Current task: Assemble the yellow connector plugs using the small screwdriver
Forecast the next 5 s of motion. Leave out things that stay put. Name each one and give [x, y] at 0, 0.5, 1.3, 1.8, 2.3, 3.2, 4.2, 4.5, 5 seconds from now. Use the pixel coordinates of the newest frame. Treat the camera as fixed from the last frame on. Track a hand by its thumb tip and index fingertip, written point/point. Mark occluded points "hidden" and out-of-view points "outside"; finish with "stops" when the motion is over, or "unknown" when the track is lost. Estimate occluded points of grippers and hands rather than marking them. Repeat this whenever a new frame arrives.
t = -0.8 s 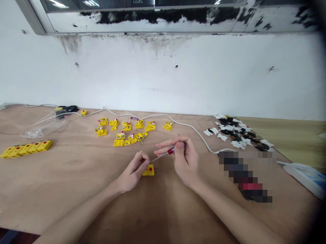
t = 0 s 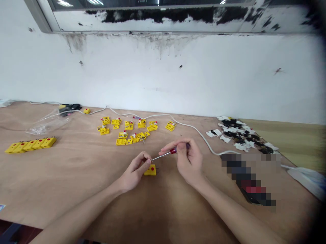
small screwdriver with purple and red handle: [172, 152] [172, 150] [166, 147] [157, 154] [154, 155] [154, 155] [152, 156] [150, 158] hidden
right hand: [180, 141]/[177, 146] [179, 137]/[176, 144] [169, 150]/[164, 136] [157, 155]/[151, 144] [155, 157]/[149, 147] [155, 155]/[149, 145] [152, 159]/[145, 153] [149, 158]/[147, 158] [158, 164]/[153, 166]

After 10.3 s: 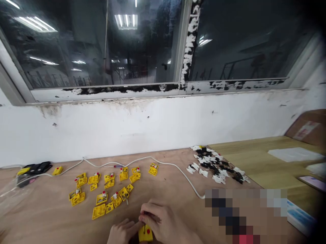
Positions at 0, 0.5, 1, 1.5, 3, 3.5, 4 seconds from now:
small screwdriver with purple and red handle: [145, 224] [151, 202] [160, 197] [158, 189] hidden hidden [185, 181]
assembled yellow plug with red button: [146, 233] [151, 212] [152, 210] [152, 210] outside stops
left hand: [143, 239]/[142, 230] [151, 217]/[148, 216] [152, 217]/[150, 208] [152, 217]/[150, 208] unknown
right hand: [143, 215]/[142, 222] [150, 203]/[143, 202] [153, 194]/[156, 199] [148, 185]/[155, 194] unknown

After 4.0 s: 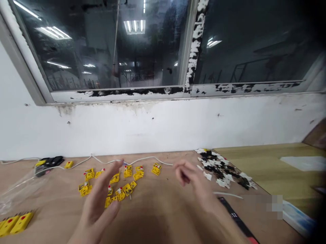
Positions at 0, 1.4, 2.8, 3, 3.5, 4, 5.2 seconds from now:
small screwdriver with purple and red handle: [185, 178] [163, 202] [163, 202] [163, 202] [172, 186] [177, 182] [167, 216]
yellow plug base shell: [107, 202] [104, 201] [151, 230] [151, 230] [151, 230] [151, 230] [135, 212]
yellow plug cover shell with round hole: hidden [105, 192] [153, 215] stops
small square yellow cap: [113, 200] [113, 200] [113, 200] [113, 200] [114, 203] [129, 213] hidden
white switch with red button: hidden [108, 189] [155, 211] stops
right hand: [180, 168]/[174, 173] [159, 199]/[155, 199] [160, 202]/[155, 192] [158, 200]/[155, 195] [175, 186]/[174, 184] [184, 179]/[184, 181] [159, 219]/[157, 212]

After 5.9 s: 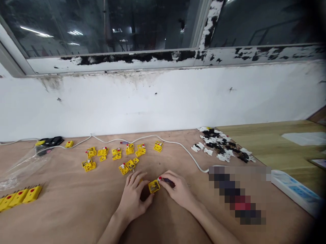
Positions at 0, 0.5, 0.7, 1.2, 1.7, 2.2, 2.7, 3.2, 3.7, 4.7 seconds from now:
small screwdriver with purple and red handle: [170, 182] [171, 182] [172, 181] [175, 179] [179, 176] [179, 176] [179, 177] [183, 176] stops
yellow plug base shell: [138, 183] [138, 182] [138, 182] [138, 182] [139, 183] [140, 182] [143, 191] [143, 193] [144, 193] [150, 201]
yellow plug cover shell with round hole: [154, 186] [151, 182] [150, 180] [161, 205] [162, 206] [162, 206] [162, 206] [159, 205] [164, 179] [164, 178]
white switch with red button: [160, 179] [161, 179] [160, 177] [165, 174] [170, 171] [170, 171] [169, 172] [160, 217] [162, 191] [162, 192]
small white cylindrical fuse: hidden hidden [155, 189] [155, 189] [155, 189] [155, 189] [155, 189] [155, 189] [157, 175] [157, 175]
left hand: [150, 193]/[152, 184] [147, 189]/[155, 185] [147, 187]/[152, 182] [160, 214]/[161, 199] [136, 188]/[137, 182] [138, 189]/[137, 179] [136, 196]/[142, 185] [138, 198]/[141, 190] [138, 199]/[141, 192] [145, 208]/[147, 199]
right hand: [161, 180]/[159, 180] [164, 179]/[159, 177] [165, 178]/[160, 177] [170, 174]/[165, 173] [174, 171]/[169, 169] [174, 172]/[169, 167] [173, 175]/[168, 170] [161, 219]/[159, 216] [164, 193]/[160, 192] [164, 194]/[161, 192]

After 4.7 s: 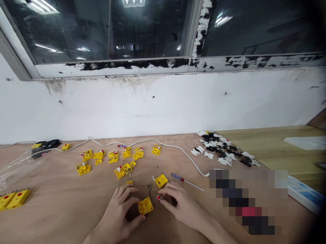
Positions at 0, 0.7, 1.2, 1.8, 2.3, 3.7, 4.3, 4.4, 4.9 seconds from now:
small screwdriver with purple and red handle: [182, 180] [182, 180] [182, 180] [182, 180] [182, 180] [177, 177] [180, 177] [179, 179] [167, 192]
yellow plug base shell: [146, 206] [148, 214] [148, 215] [149, 216] [149, 216] [149, 216] hidden hidden hidden
white switch with red button: [159, 197] [159, 200] [157, 200] [149, 208] [143, 198] outside [154, 208] [154, 208] [156, 211]
left hand: [141, 215]/[143, 204] [140, 222]/[147, 205] [141, 219]/[146, 205] [148, 213]/[148, 216] [144, 202]/[146, 204] outside [156, 213]/[157, 207] [155, 212]/[157, 209] [158, 215]/[158, 214]
right hand: [162, 199]/[158, 197] [164, 199]/[157, 199] [162, 198]/[160, 203] [152, 210]/[149, 215] [154, 204]/[150, 196] [177, 178]/[174, 176] [180, 175]/[180, 164] [179, 177]/[179, 166] [168, 194]/[168, 181]

